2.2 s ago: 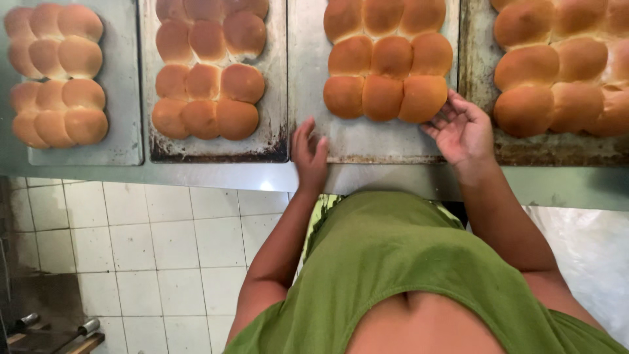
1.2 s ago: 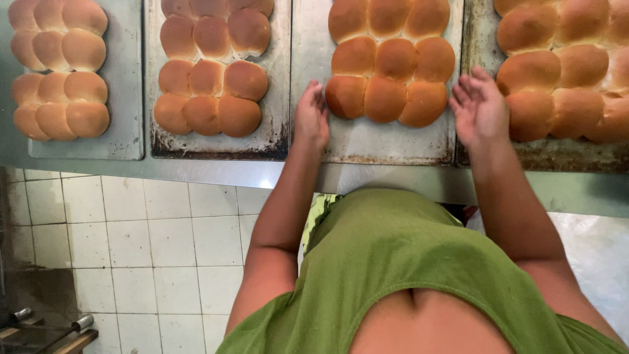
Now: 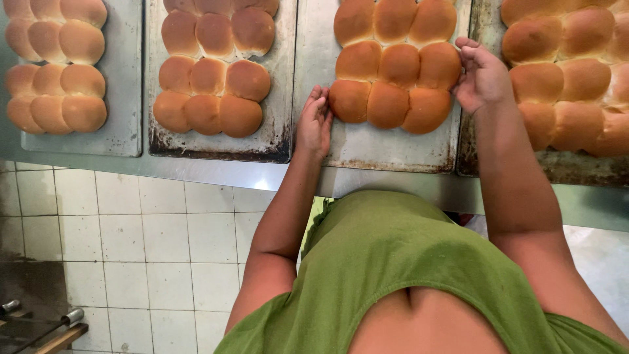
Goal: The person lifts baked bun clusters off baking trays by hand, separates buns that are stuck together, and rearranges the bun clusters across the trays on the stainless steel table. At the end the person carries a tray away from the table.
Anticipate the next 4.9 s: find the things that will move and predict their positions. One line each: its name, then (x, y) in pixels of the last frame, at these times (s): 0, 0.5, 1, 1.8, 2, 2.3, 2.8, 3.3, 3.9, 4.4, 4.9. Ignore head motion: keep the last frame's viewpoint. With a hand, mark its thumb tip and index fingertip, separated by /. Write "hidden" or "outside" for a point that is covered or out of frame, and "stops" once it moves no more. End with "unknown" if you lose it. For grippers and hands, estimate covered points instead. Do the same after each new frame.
cluster of twelve large buns: (584, 57) (584, 57) (584, 57) (584, 57) (584, 57) (584, 57) (584, 57) (584, 57) (586, 59) (607, 58) (587, 56)
left hand: (319, 99)/(319, 84) (328, 10)/(323, 34) outside outside outside outside (493, 10)/(503, 15) outside/(536, 7) outside/(567, 6) outside outside
right hand: (470, 49)/(462, 40) (473, 97)/(477, 77) (464, 153)/(460, 139) (460, 155)/(454, 143) (461, 154)/(455, 143) (461, 153)/(455, 142) (473, 169)/(472, 156) (445, 182)/(446, 167) (448, 182)/(446, 167) (448, 181)/(445, 168) (485, 166)/(483, 156)

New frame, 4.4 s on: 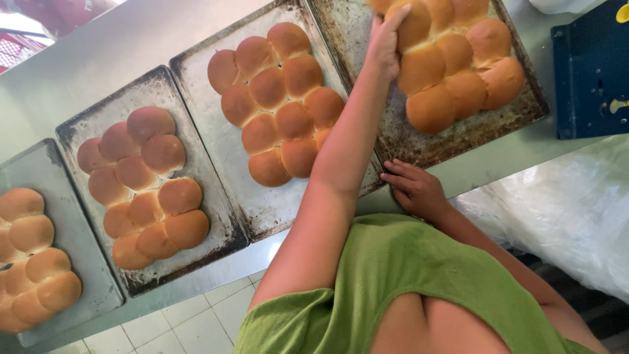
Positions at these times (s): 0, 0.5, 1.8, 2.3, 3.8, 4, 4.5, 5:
cluster of six browned buns: (154, 223) (154, 223) (154, 223) (154, 223) (154, 223) (166, 217) stops
left hand: outside (373, 14)/(381, 4) (390, 126)/(385, 106) (388, 128)/(383, 107) (115, 231)/(127, 217) (113, 228)/(131, 213) (103, 217)/(115, 201) (77, 150)/(99, 142)
right hand: (395, 186)/(385, 177) (410, 164)/(404, 157) outside outside (230, 225)/(231, 198) (227, 226)/(231, 199) (229, 225)/(231, 200) (232, 222)/(235, 198)

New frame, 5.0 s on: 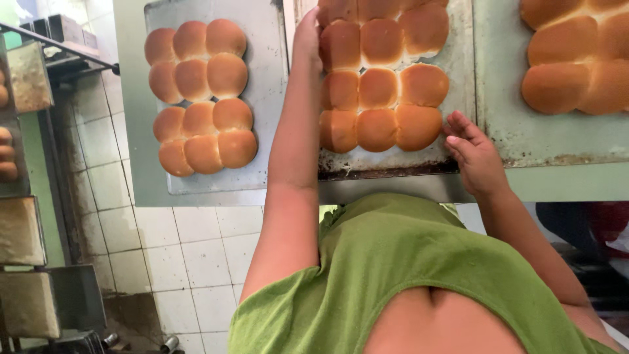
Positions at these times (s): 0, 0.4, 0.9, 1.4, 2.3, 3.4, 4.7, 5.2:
cluster of six golden buns: (204, 137) (204, 137) (204, 137) (204, 137) (204, 137) (204, 137) (217, 132) (212, 134)
left hand: outside (319, 0)/outside (315, 61)/(313, 48) (317, 78)/(315, 63) (321, 101)/(317, 86) (318, 99)/(311, 82) (167, 156)/(159, 147) (170, 139)/(166, 130)
right hand: (453, 139)/(455, 116) (453, 116)/(457, 92) (455, 4)/(449, 17) (435, 9)/outside (454, 97)/(455, 81) (443, 98)/(473, 57) (295, 139)/(287, 130) (272, 115)/(269, 120)

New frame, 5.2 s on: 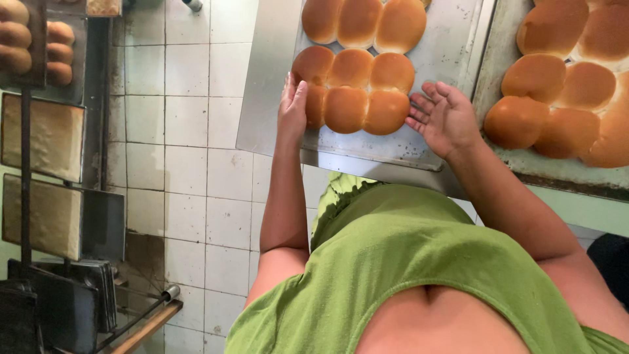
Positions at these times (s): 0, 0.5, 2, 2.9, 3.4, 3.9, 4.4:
cluster of six golden buns: (363, 14) (363, 14) (371, 10) (368, 4) (368, 0) (366, 9) (366, 9)
left hand: (301, 83)/(290, 72) (307, 83)/(294, 70) (322, 4)/outside outside outside outside (295, 75)/(284, 68)
right hand: (441, 85)/(427, 90) (420, 88)/(401, 82) outside (410, 106)/(425, 76) (411, 103)/(420, 71) (417, 105)/(426, 76) (418, 120)/(426, 90)

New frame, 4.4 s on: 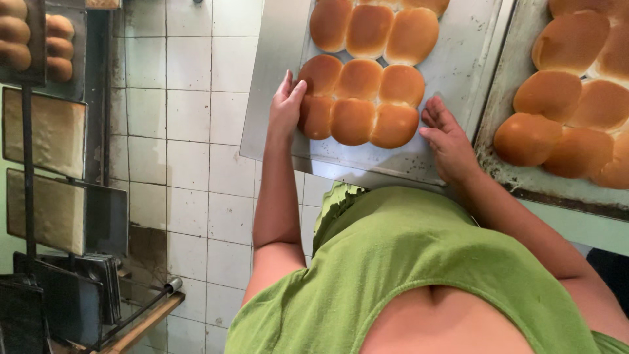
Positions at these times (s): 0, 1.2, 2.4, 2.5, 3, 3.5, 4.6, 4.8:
left hand: (301, 82)/(290, 73) (293, 81)/(319, 77) (291, 82)/(299, 75) (296, 84)/(300, 75) (297, 86)/(300, 75) (300, 41)/(295, 27) (330, 9)/outside (329, 8)/outside
right hand: (425, 132)/(435, 100) (425, 132)/(433, 101) (413, 105)/(416, 83) (403, 107)/(421, 77) (387, 113)/(417, 66) (444, 70)/(468, 44) (407, 1)/outside outside

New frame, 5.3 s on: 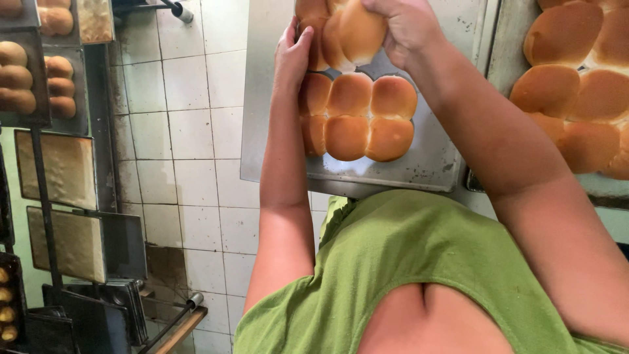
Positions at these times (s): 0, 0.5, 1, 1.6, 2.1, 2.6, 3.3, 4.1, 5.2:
cluster of six golden buns: (341, 24) (358, 24) (355, 28) (355, 28) (355, 28) (353, 23) (347, 20) (365, 22) (365, 22)
left hand: (310, 26)/(294, 14) (304, 38)/(287, 20) (303, 94)/(282, 81) (308, 102)/(281, 67) (294, 69)/(273, 53) (298, 6)/(294, 11) (310, 5)/outside (314, 120)/(287, 98) (313, 113)/(285, 83)
right hand: outside (429, 83)/(439, 56) (405, 102)/(399, 93) (384, 115)/(397, 79) (438, 83)/(460, 50) (415, 20)/(409, 24) (388, 10)/outside (426, 131)/(428, 108) (397, 125)/(424, 82)

